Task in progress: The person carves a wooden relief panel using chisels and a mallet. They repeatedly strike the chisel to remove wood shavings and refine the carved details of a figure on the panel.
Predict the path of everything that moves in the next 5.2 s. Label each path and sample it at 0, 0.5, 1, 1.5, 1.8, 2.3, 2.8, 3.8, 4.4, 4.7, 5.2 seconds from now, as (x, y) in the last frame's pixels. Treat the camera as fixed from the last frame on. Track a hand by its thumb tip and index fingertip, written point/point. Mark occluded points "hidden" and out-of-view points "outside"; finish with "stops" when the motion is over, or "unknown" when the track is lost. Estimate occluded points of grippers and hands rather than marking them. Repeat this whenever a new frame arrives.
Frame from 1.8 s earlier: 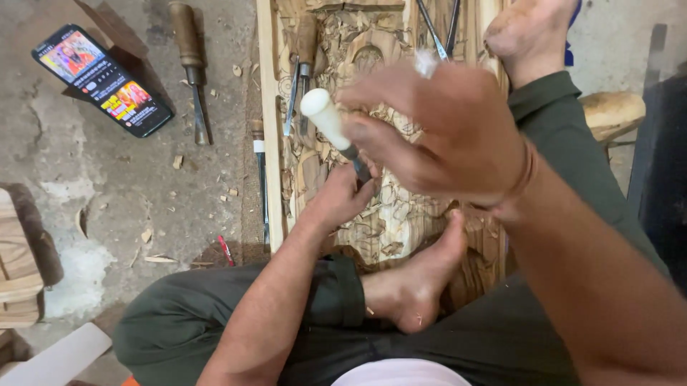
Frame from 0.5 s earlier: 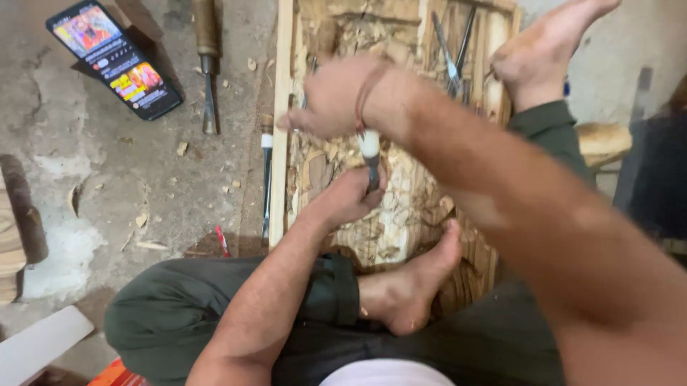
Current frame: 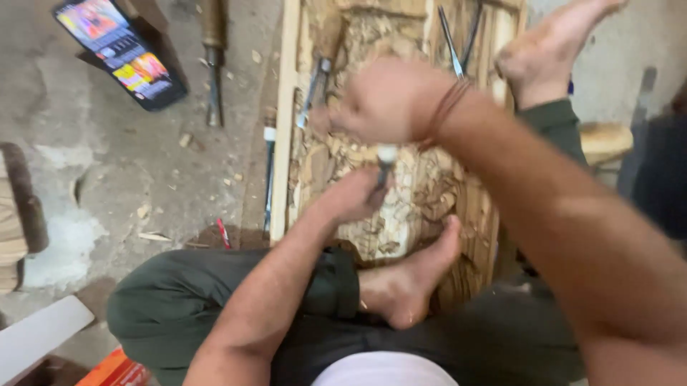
white-handled chisel: (385, 164) (393, 164) (386, 168) (391, 171) (385, 183) (378, 185) (387, 157) (394, 171) (393, 156) (406, 160) (405, 175)
right hand: (322, 121)/(388, 133) (352, 110)/(395, 125) (327, 123)/(378, 128) (357, 123)/(391, 135) (361, 153)/(404, 141) (342, 144)/(334, 154) (435, 75)/(431, 98) (371, 123)/(389, 130) (396, 84)/(387, 98) (436, 39)/(425, 58) (389, 138)/(415, 152)

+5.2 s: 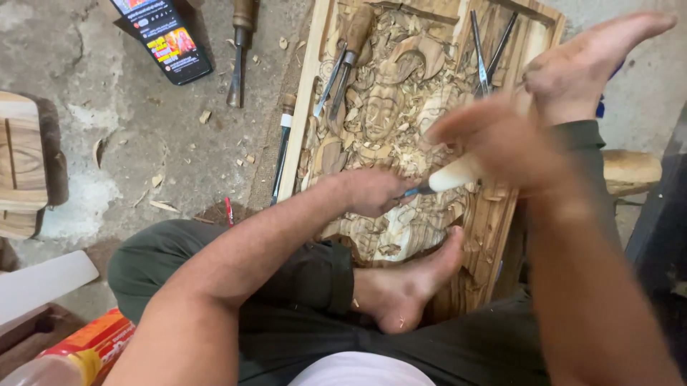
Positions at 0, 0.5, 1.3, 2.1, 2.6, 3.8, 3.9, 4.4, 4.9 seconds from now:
white-handled chisel: (428, 186) (431, 195) (399, 203) (382, 151) (408, 175) (414, 217) (409, 221) (421, 233) (427, 236)
left hand: (397, 202)/(406, 201) (394, 205)/(413, 199) (395, 204)/(400, 194) (393, 199)/(394, 194) (396, 199)/(394, 196) (400, 220)/(405, 199) (404, 223)/(411, 204) (433, 243)/(433, 228) (445, 242)/(434, 226)
right hand: (421, 146)/(445, 164) (457, 141)/(439, 152) (404, 219)/(417, 211) (457, 202)/(467, 159) (389, 106)/(424, 126) (393, 243)/(407, 220) (406, 248)/(416, 235) (422, 251)/(422, 236) (431, 248)/(430, 234)

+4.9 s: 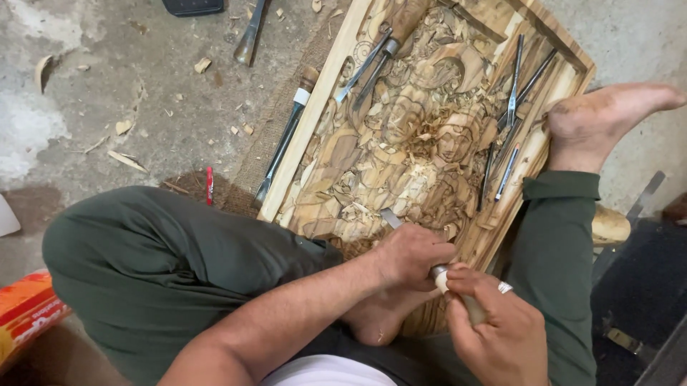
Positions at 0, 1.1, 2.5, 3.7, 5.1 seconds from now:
white-handled chisel: (439, 274) (443, 240) (448, 265) (437, 228) (467, 190)
left hand: (446, 279)/(442, 261) (448, 242)/(453, 229) (446, 262)/(445, 253) (444, 245)/(450, 230) (405, 213)/(416, 205)
right hand: (452, 298)/(455, 284) (433, 216)/(445, 203) (462, 280)/(470, 268) (455, 214)/(462, 217) (596, 100)/(550, 114)

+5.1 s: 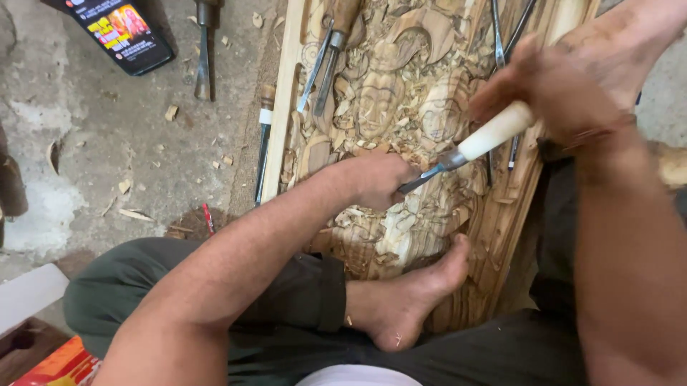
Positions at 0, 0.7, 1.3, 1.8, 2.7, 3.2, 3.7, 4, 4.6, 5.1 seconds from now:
white-handled chisel: (454, 159) (449, 165) (453, 164) (451, 150) (452, 148) (442, 167) (452, 164) (446, 179) (451, 175) (404, 216)
left hand: (394, 200)/(405, 189) (386, 198)/(398, 191) (395, 197)/(416, 182) (396, 195)/(411, 175) (395, 190)/(411, 173) (390, 198)/(419, 178) (386, 204)/(410, 189) (385, 207)/(402, 197) (383, 204)/(402, 199) (380, 211)/(412, 200)
right hand: (551, 26)/(510, 55) (528, 51)/(491, 94) (551, 41)/(525, 60) (543, 22)/(517, 39) (504, 35)/(484, 50) (491, 53)/(473, 66) (498, 53)/(478, 69) (498, 49)/(478, 67) (489, 103)/(469, 117) (408, 239)/(426, 232)

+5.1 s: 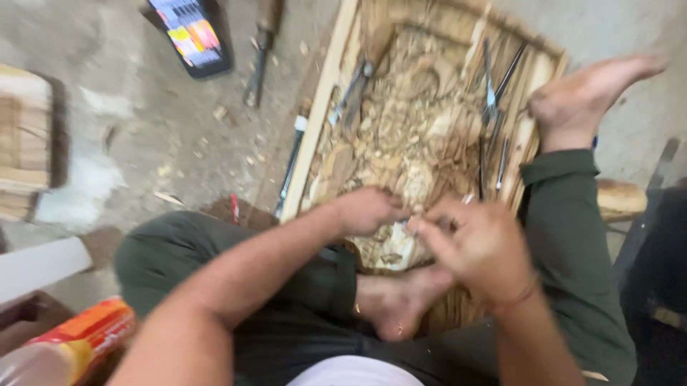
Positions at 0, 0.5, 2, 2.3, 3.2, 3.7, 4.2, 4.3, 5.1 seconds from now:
white-handled chisel: (409, 220) (364, 244) (326, 123) (322, 128) (327, 170) (324, 163) (338, 154) (337, 152) (263, 88)
left hand: (385, 221)/(414, 213) (389, 254)/(388, 251) (351, 181)/(351, 177) (357, 182)/(355, 177) (359, 196)/(357, 191) (356, 190)/(353, 186) (359, 186)/(359, 180) (359, 183)/(359, 177) (270, 118)/(266, 116)
right hand: (417, 229)/(431, 227) (677, 172)/(670, 168) (651, 60)/(660, 69) (640, 68)/(648, 75) (368, 368)/(375, 363) (365, 369)/(377, 360) (556, 206)/(566, 207) (602, 170)/(610, 174) (620, 88)/(625, 97)

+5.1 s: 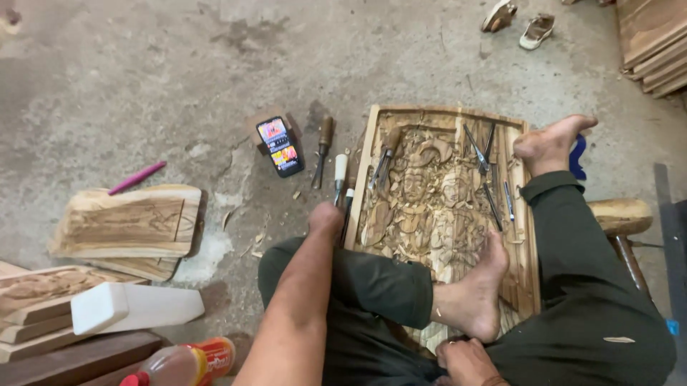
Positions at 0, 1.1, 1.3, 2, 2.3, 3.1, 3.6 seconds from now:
white-handled chisel: (339, 184) (378, 201) stops
left hand: (338, 212)/(335, 214) (347, 228)/(347, 217) (336, 222)/(337, 212) (309, 220)/(308, 210) (296, 233)/(295, 223) (429, 262)/(402, 244) (431, 316)/(416, 278)
right hand: (517, 139)/(525, 143) (453, 381)/(457, 377) (453, 379)/(455, 371) (463, 347)/(462, 344) (449, 350)/(449, 345) (464, 271)/(463, 261) (453, 297)/(452, 281)

